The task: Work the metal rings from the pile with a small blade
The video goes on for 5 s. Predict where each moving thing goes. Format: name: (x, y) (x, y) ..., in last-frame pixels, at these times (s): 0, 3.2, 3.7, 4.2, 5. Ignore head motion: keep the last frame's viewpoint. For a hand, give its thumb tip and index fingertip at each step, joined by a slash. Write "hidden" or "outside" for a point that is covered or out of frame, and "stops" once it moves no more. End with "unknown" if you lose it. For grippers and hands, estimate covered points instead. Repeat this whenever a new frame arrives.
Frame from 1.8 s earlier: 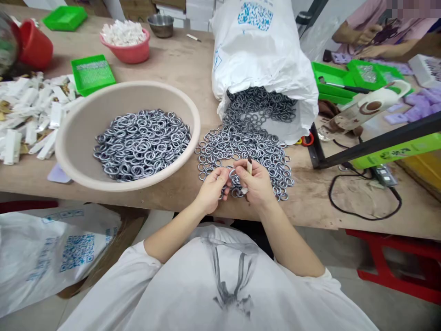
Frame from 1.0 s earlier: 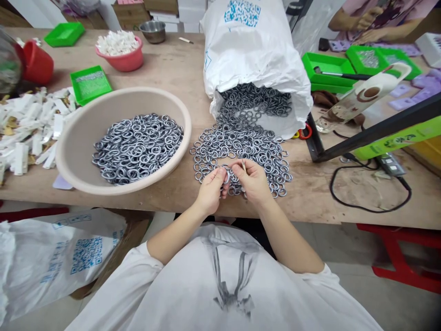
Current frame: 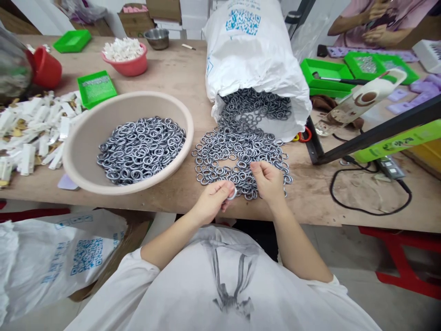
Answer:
right hand: (249, 163)/(257, 180) (258, 174)/(257, 184) (281, 167)/(280, 180) (286, 174)/(284, 187) (282, 182)/(281, 192)

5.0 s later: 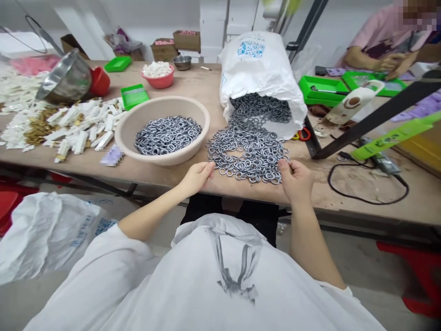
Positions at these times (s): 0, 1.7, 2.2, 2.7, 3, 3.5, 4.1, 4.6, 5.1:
small blade with pale handle: hidden hidden (289, 160) (276, 156) (265, 149) (260, 150) (249, 156) (259, 151) (254, 148)
handful of silver metal rings: hidden hidden hidden (249, 150) (253, 153) (252, 151) (246, 154) (243, 166) (234, 157)
left hand: (214, 164)/(209, 180) (254, 176)/(250, 171) (235, 148)/(235, 144) (254, 149)/(251, 154) (257, 147)/(253, 157) (256, 148)/(254, 159) (251, 147)/(242, 161) (247, 164)/(246, 173) (237, 152)/(237, 156)
right hand: (279, 161)/(279, 173) (279, 151)/(279, 163) (282, 154)/(282, 165) (265, 152)/(264, 155) (254, 145)/(249, 152) (250, 149)/(247, 152) (247, 156)/(251, 169) (252, 149)/(256, 155) (245, 147)/(246, 156)

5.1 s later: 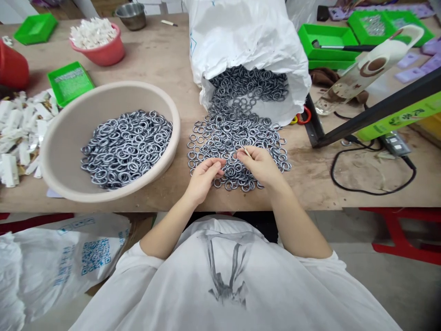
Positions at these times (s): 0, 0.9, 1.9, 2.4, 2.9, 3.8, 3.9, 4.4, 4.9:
small blade with pale handle: (246, 152) (240, 169) (233, 158) (233, 155) (255, 156) (250, 162) (245, 169) (235, 162) (230, 158)
handful of silver metal rings: (221, 169) (232, 170) (209, 180) hidden hidden (231, 184) (229, 182) (237, 194) (206, 180)
left hand: (224, 163)/(224, 166) (238, 165)/(232, 175) (217, 181)/(221, 189) unknown
right hand: (234, 152)/(236, 161) (238, 169)/(240, 180) (227, 160)/(232, 159) (230, 157)/(232, 157) (243, 155)/(243, 162) (242, 165)/(240, 170) (242, 169)/(241, 177) (240, 167)/(248, 181) (228, 160)/(230, 161)

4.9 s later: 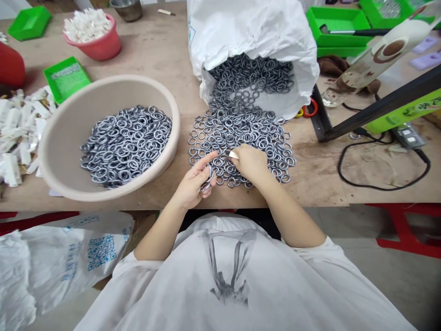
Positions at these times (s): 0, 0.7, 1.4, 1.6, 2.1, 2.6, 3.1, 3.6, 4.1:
small blade with pale handle: (232, 154) (247, 169) (241, 175) (240, 175) (231, 154) (243, 147) (247, 163) (247, 167) (250, 167)
handful of silver metal rings: (207, 177) (232, 170) (231, 180) (230, 181) (212, 181) (214, 175) (232, 180) (231, 178) (227, 179)
left hand: (215, 168)/(218, 165) (238, 159)/(231, 170) (241, 164)/(232, 176) (241, 168)/(232, 180) (219, 170)/(221, 170) (223, 162)/(220, 167) (244, 161)/(235, 177) (240, 164)/(233, 176) (237, 162)/(234, 179)
right hand: (229, 156)/(232, 157) (233, 170)/(235, 160) (238, 179)/(248, 188) (237, 177)/(249, 186) (227, 157)/(232, 155) (229, 149)/(233, 156) (237, 165)/(235, 162) (233, 170)/(235, 168) (237, 171)/(232, 172)

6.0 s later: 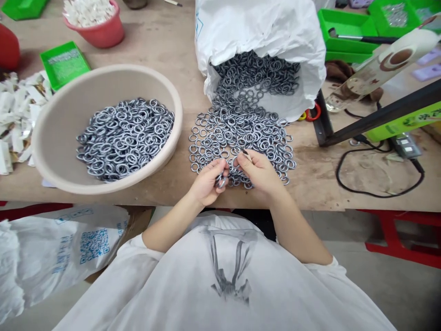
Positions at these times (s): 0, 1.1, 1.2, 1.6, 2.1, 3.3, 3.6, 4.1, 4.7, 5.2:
small blade with pale handle: (246, 154) (237, 173) (237, 173) (236, 152) (242, 155) (256, 168) (253, 173) (256, 170) (262, 165) (270, 161)
handful of silver metal rings: (220, 178) (225, 182) (226, 182) (213, 181) (211, 175) (239, 178) (236, 179) (238, 177) (240, 175) (243, 175)
left hand: (229, 158)/(225, 167) (237, 161)/(229, 172) (237, 163)/(230, 174) (223, 167)/(220, 177) (217, 156)/(218, 165) (253, 165)/(241, 173) (251, 163)/(242, 172) (252, 161)/(241, 173) (256, 159)/(244, 172) (260, 157)/(246, 170)
right hand: (237, 153)/(234, 165) (230, 178)/(240, 186) (230, 177)/(241, 186) (227, 154)/(233, 155) (223, 159)/(233, 161) (241, 167)/(239, 158) (237, 171)/(239, 159) (242, 167)/(240, 160) (251, 161)/(242, 161) (255, 156)/(245, 159)

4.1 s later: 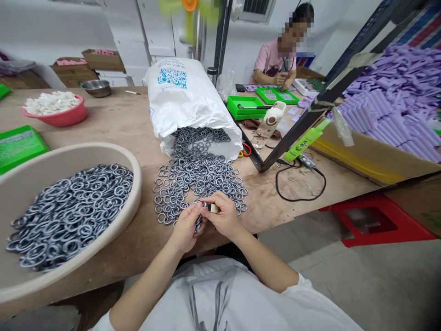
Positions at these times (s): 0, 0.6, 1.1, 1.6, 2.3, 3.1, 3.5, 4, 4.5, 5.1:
small blade with pale handle: (212, 208) (216, 203) (219, 199) (218, 193) (207, 202) (225, 197) (223, 198) (219, 196) (219, 191) (205, 197)
left hand: (205, 202)/(203, 213) (208, 200)/(205, 211) (208, 198)/(205, 210) (205, 194)/(203, 206) (205, 200)/(203, 212) (175, 210)/(175, 216) (103, 203)/(96, 203) (191, 172)/(189, 166) (198, 185)/(198, 188) (199, 193)/(200, 204)
right hand: (200, 209)/(198, 202) (204, 203)/(201, 202) (205, 198)/(202, 201) (208, 196)/(210, 203) (204, 202)/(218, 213) (211, 194)/(214, 203) (210, 197)/(214, 204) (211, 200)/(211, 194) (213, 193)/(208, 189) (196, 204)/(196, 196)

